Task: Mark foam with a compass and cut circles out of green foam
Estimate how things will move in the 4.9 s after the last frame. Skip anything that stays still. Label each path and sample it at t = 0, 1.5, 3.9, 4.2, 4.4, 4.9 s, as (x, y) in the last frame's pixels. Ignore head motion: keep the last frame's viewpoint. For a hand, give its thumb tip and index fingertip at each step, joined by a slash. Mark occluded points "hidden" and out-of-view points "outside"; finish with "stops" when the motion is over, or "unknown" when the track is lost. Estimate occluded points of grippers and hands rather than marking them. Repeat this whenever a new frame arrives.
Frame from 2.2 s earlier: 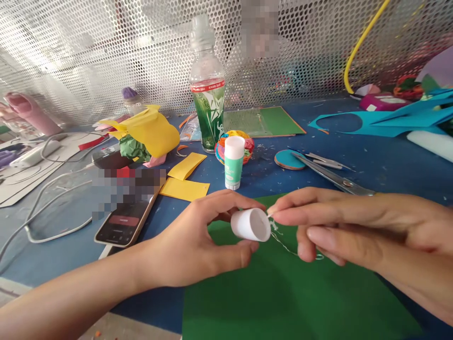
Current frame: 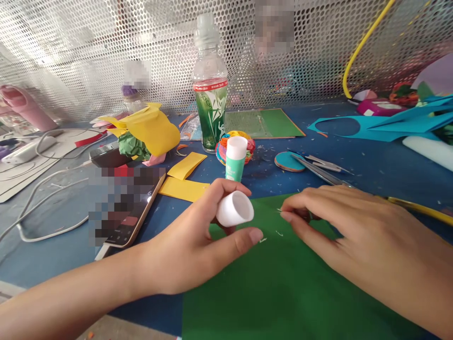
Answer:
white glue stick cap: (235, 209) (269, 239) (270, 231) (270, 236) (271, 245) (274, 249)
thin twisted metal wire: (285, 211) (318, 236) hidden (307, 215) (311, 218) (294, 226)
left hand: (256, 234)/(251, 205) (275, 256)/(288, 234) (278, 242)/(287, 227) (283, 256)/(288, 231) (291, 270)/(292, 250) (294, 276)/(289, 262)
right hand: (291, 218)/(286, 220) (301, 230)/(307, 255) unknown

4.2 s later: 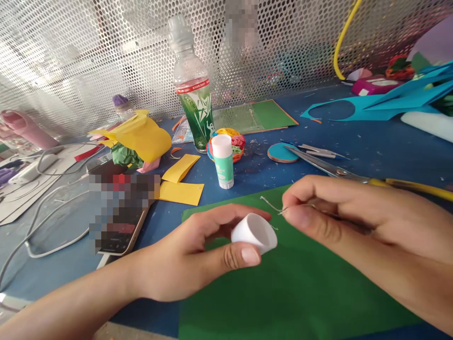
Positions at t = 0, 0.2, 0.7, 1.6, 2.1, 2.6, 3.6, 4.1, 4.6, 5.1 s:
white glue stick cap: (254, 234) (258, 242) (262, 246) (262, 241) (254, 234) (259, 240) (255, 242) (251, 242) (252, 243) (256, 239)
thin twisted metal wire: (290, 210) (297, 212) (283, 220) (298, 197) (303, 187) (309, 194) (322, 198) (309, 204) hidden hidden
left hand: (264, 254)/(274, 227) (275, 267)/(280, 246) (280, 273)/(279, 257) (266, 257)/(282, 236) (246, 236)/(280, 221) (248, 234)/(285, 236) (248, 226)/(298, 235) (234, 239)/(271, 223) (233, 250)/(263, 213) (238, 226)/(262, 215)
right hand: (282, 212)/(280, 212) (268, 233)/(284, 234) (266, 233)/(277, 238) (277, 218)/(283, 223) (283, 199)/(273, 197) (281, 213)/(274, 208) (292, 204)/(308, 227) (287, 209)/(283, 213) unknown

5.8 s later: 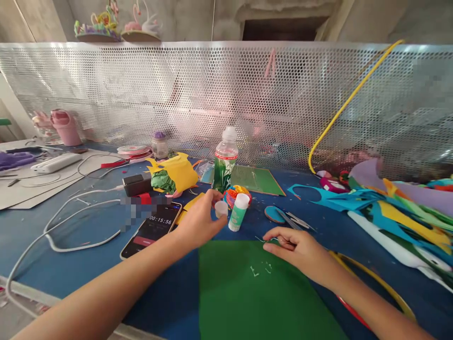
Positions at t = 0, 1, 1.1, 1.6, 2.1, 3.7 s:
green and white glue stick: (239, 212) (248, 219) (248, 225) (252, 250) (257, 260) (260, 248)
thin twisted metal wire: (263, 241) hidden hidden hidden (298, 257) (295, 235)
left hand: (224, 216)/(223, 201) (268, 230)/(254, 217) (272, 241)/(258, 229) (265, 263)/(258, 252) (264, 271)/(266, 260) (268, 241)/(266, 249)
right hand: (264, 243)/(265, 244) (287, 224)/(283, 229) (286, 230)/(282, 233) unknown

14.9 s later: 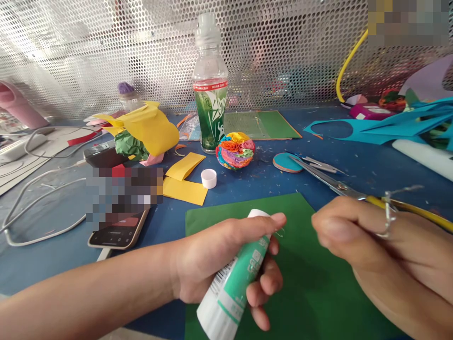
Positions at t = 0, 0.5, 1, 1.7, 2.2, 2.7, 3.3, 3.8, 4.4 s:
green and white glue stick: (236, 277) (234, 273) (235, 284) (236, 289) (234, 288) (240, 296) (228, 286) (208, 178) (189, 153)
thin twisted metal wire: (389, 210) hidden hidden (376, 325) (342, 316) (338, 314) (313, 274) stops
left hand: (276, 214)/(281, 249) (260, 205)/(269, 252) (266, 210)/(265, 299) (275, 219)/(275, 287) (271, 220)/(266, 288) (278, 225)/(280, 291) (265, 207)/(272, 266) (216, 160)/(220, 159) (199, 152)/(191, 145)

